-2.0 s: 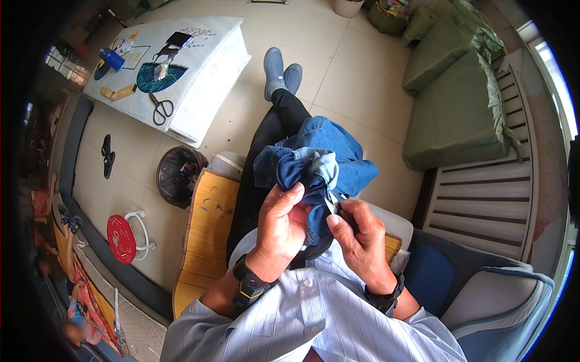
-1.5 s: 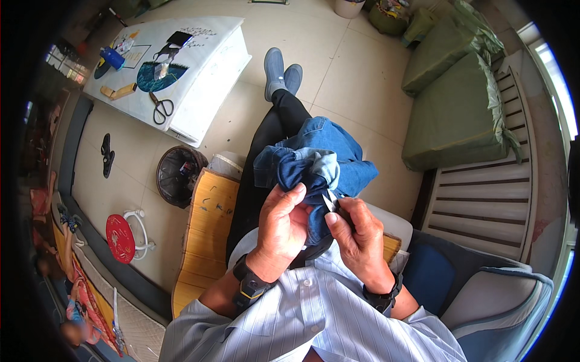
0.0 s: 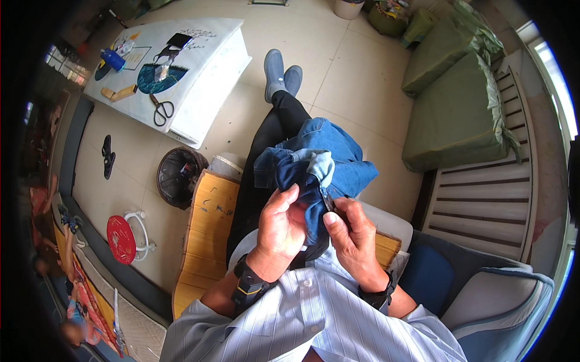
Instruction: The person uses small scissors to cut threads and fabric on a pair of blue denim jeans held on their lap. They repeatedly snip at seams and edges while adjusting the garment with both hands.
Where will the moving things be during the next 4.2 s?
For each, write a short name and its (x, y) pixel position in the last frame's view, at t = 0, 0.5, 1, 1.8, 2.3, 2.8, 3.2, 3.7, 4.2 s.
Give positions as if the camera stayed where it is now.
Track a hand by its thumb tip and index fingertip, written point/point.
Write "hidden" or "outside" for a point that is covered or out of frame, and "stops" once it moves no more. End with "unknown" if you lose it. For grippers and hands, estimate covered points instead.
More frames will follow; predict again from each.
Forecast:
left hand: (290, 184)/(305, 176) (293, 186)/(305, 177) (293, 187)/(304, 176) (295, 188)/(305, 178) (295, 188)/(306, 177) (297, 188)/(307, 175) stops

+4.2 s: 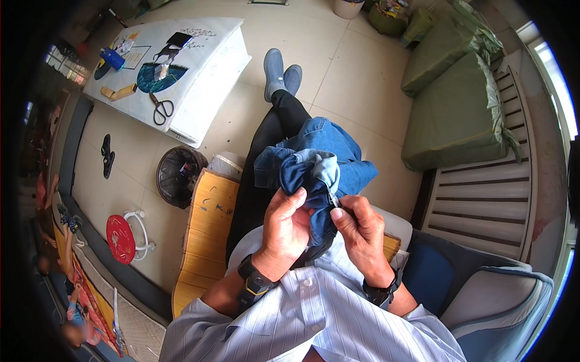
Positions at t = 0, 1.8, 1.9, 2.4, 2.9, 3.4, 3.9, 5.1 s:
small thread scissors: (336, 202) (338, 189) (337, 188) (337, 185) (333, 185) (333, 193) (327, 192) (328, 188)
left hand: (300, 190)/(308, 173) (297, 201)/(306, 184) (291, 201)/(290, 183) (302, 213)/(301, 205) (291, 213)/(290, 208) (306, 224)/(309, 211) (295, 200)/(295, 206) (267, 195)/(272, 201)
right hand: (334, 211)/(337, 208) (324, 200)/(332, 185) (324, 202)/(333, 185) (327, 206)/(330, 186) (325, 207)/(329, 188) (323, 206)/(324, 190) stops

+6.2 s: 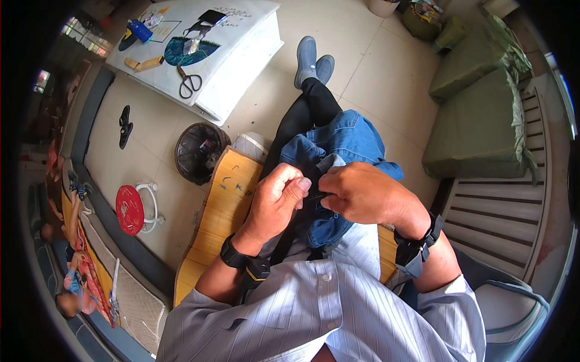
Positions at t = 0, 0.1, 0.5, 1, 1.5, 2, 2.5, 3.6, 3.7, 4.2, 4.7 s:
blue denim jeans: (339, 159) (339, 160) (337, 160) (343, 167) stops
small thread scissors: hidden hidden (335, 174) (358, 203) (343, 211) (329, 210) (321, 208) (351, 212) (348, 215) (339, 211) (369, 195)
left hand: (306, 180)/(302, 187) (306, 180)/(302, 187) (288, 168)/(288, 175) (335, 211)/(339, 201) (314, 198)/(313, 199) (309, 197)/(306, 197) (310, 200)/(308, 203) (313, 220)/(312, 217) (319, 222)/(315, 216) (316, 215)/(315, 216) (224, 159)/(221, 150)
right hand: (330, 203)/(335, 198) (329, 201)/(334, 197) (339, 184)/(340, 180) (364, 207)/(358, 201) (342, 224)/(344, 209) (335, 225)/(338, 209) (333, 224)/(335, 215) (351, 221)/(352, 211) (346, 225)/(346, 214) (341, 218)/(341, 209) (364, 208)/(366, 197)

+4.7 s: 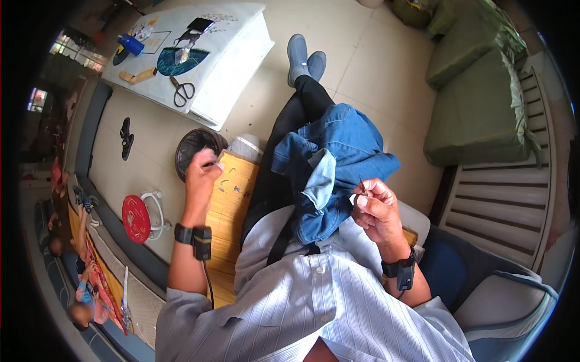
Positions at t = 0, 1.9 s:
small thread scissors: (363, 189) (392, 160)
left hand: (219, 163)/(216, 154) (321, 161)/(322, 159)
right hand: (359, 202)/(361, 191) (379, 169)/(381, 163)

